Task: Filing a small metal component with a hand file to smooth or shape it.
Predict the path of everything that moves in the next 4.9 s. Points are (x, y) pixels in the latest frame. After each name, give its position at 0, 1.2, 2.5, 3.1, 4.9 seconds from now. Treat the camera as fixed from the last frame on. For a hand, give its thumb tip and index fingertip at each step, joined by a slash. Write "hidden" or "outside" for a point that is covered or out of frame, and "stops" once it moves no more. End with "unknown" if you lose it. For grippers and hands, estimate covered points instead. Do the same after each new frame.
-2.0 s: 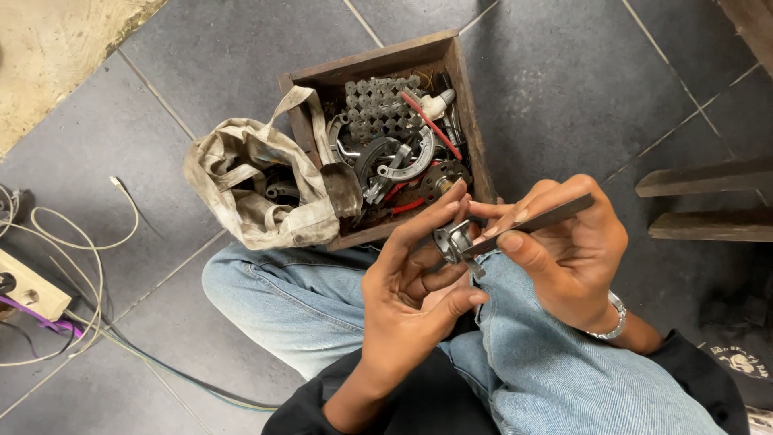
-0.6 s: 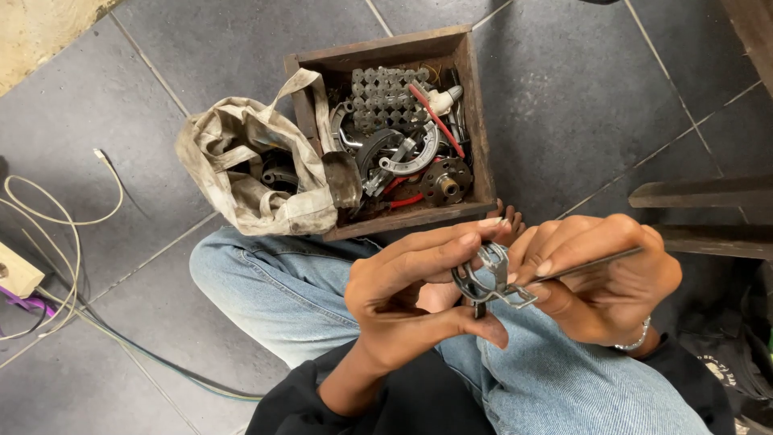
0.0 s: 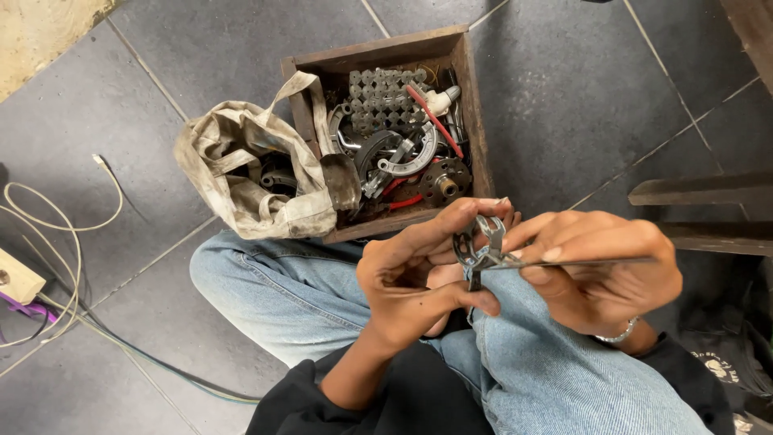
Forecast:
small ring-shaped metal clamp: (478, 248) (452, 162) (464, 189) (468, 207) (428, 193)
flat dark hand file: (568, 262) (521, 194) (531, 214) (529, 216) hidden
left hand: (494, 312)/(464, 212) (464, 214)/(438, 132) (471, 247)/(452, 156) (478, 261)/(457, 172) (431, 232)/(417, 166)
right hand: (529, 269)/(564, 252) (478, 190)/(509, 188) (499, 219)/(540, 204) (500, 227)/(511, 214) unknown

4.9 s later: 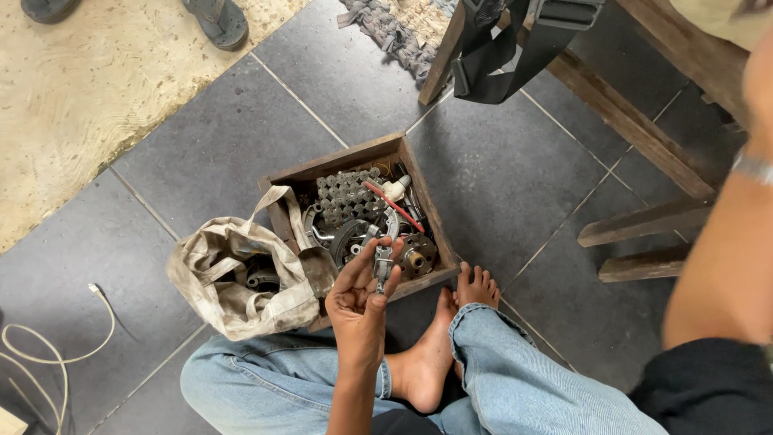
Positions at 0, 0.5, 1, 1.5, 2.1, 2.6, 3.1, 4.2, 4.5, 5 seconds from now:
small ring-shaped metal clamp: (383, 265) (431, 284) (441, 304) (439, 302) (435, 298) stops
flat dark hand file: hidden (501, 270) (509, 309) (513, 316) (505, 310) (507, 339) (508, 349) (495, 347) (493, 337) (495, 330)
left hand: (388, 296)/(372, 244) (440, 324)/(413, 254) (466, 360)/(425, 276) (462, 354)/(423, 273) (452, 344)/(418, 272) (450, 334)/(418, 265) (451, 331)/(420, 266) (452, 341)/(415, 273) stops

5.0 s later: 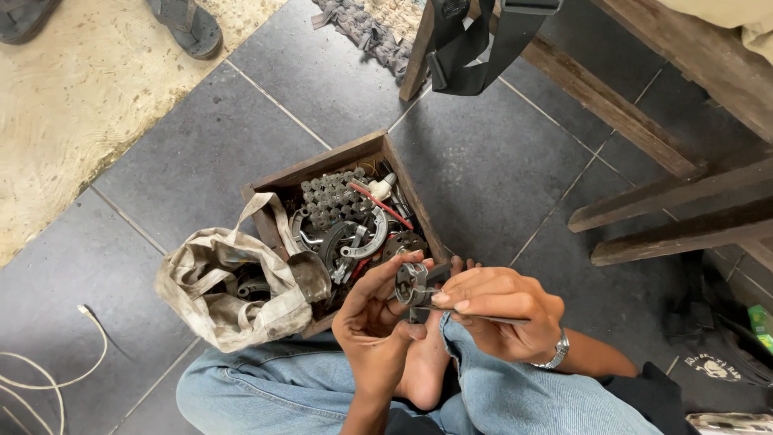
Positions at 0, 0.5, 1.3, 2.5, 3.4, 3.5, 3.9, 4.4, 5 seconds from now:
flat dark hand file: (473, 315) (473, 327) (482, 343) (475, 316) (471, 314) (469, 304) (471, 316) (466, 314) (496, 316)
left hand: (433, 329)/(394, 263) (436, 333)/(396, 259) (435, 324)/(401, 263) (433, 319)/(397, 259) (435, 322)/(393, 257) (436, 323)/(393, 258) (434, 327)/(390, 259) (430, 320)/(389, 256) (431, 350)/(400, 276)
right hand: (450, 315)/(468, 304) (455, 329)/(471, 313) (465, 343)/(480, 331) (449, 318)/(466, 306) (453, 315)/(464, 304) (454, 310)/(464, 302) (453, 321)/(465, 308) (448, 314)/(461, 304) (474, 323)/(479, 312)

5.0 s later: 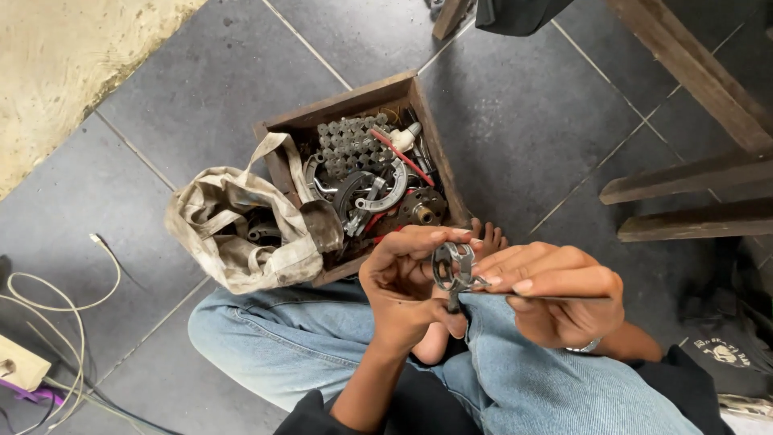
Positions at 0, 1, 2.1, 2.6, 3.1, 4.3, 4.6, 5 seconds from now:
small ring-shaped metal clamp: (453, 269) (436, 256) (358, 243) (351, 246) (359, 245) (367, 240) (357, 240) (319, 243)
flat dark hand file: (541, 296) (512, 286) hidden hidden hidden hidden hidden hidden
left hand: (464, 324)/(436, 241) (454, 306)/(419, 226) (373, 270)/(346, 220) (368, 275)/(340, 225) (374, 275)/(348, 223) (386, 266)/(356, 219) (370, 270)/(346, 219) (327, 272)/(308, 223)
right hand: (513, 300)/(523, 289) (493, 282)/(500, 281) (442, 194)/(445, 160) (473, 227)/(483, 223) (475, 228)/(487, 231) (475, 228)/(488, 231) (480, 234)/(487, 231) (439, 181)/(438, 163)

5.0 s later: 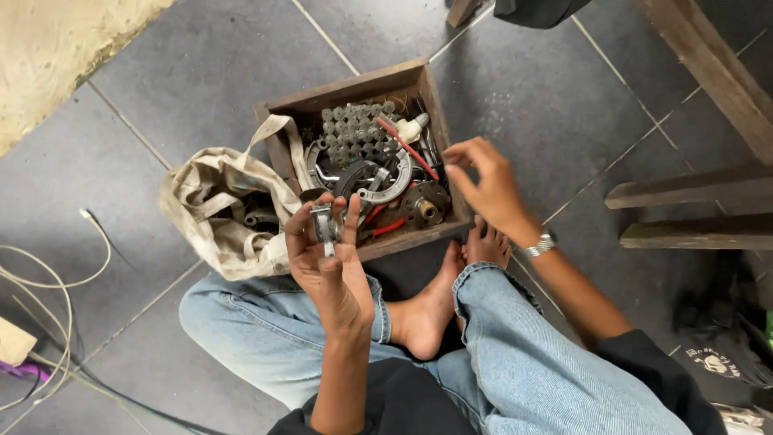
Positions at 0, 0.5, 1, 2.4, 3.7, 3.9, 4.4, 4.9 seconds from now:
small ring-shaped metal clamp: (324, 226) (343, 215) (370, 221) (378, 237) (357, 248) (376, 258) (379, 261) (385, 258)
red-handled wire brush: (406, 147) (401, 137) (470, 163) (460, 220) (456, 182) (439, 230) (452, 253) (425, 243)
left hand: (331, 257)/(312, 204) (362, 247)/(327, 198) (406, 251)/(357, 198) (400, 270)/(362, 219) (384, 294)/(346, 232) (404, 279)/(367, 231) (406, 297)/(372, 236) (400, 289)/(373, 231)
right hand: (448, 168)/(449, 149) (416, 160)/(419, 142) (480, 164)/(463, 160) (509, 213)/(485, 206) (480, 195)/(462, 191) (475, 218)/(450, 215) (483, 240)/(473, 239) (455, 225)/(441, 233)

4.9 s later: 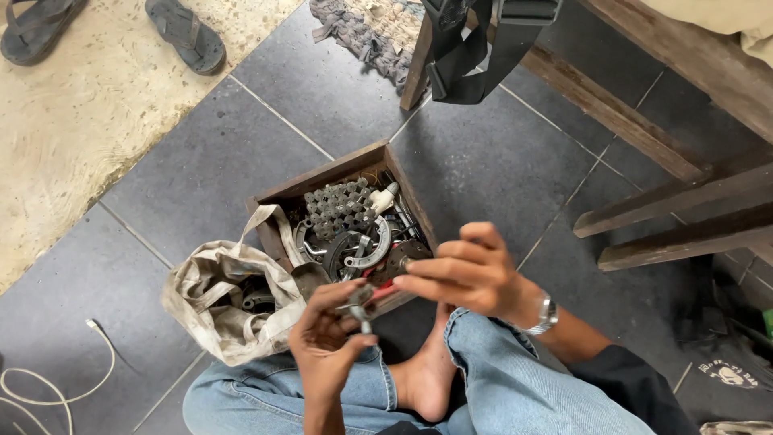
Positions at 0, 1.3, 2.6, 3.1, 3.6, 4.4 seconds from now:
small ring-shaped metal clamp: (359, 308) (340, 313) (348, 270) (343, 267) (355, 283) (327, 289)
red-handled wire brush: (389, 289) (394, 230) (351, 286) (376, 286) (401, 221) (373, 276)
left hand: (376, 335)/(346, 286) (360, 339)/(333, 300) (349, 293)/(332, 269) (339, 290)/(319, 262) (354, 304)/(335, 269) (311, 319)/(316, 266)
right hand: (412, 270)/(400, 278) (414, 242)/(399, 250) (367, 300)/(364, 283) (398, 278)/(384, 275) (422, 240)/(407, 233) (404, 278)/(389, 271)

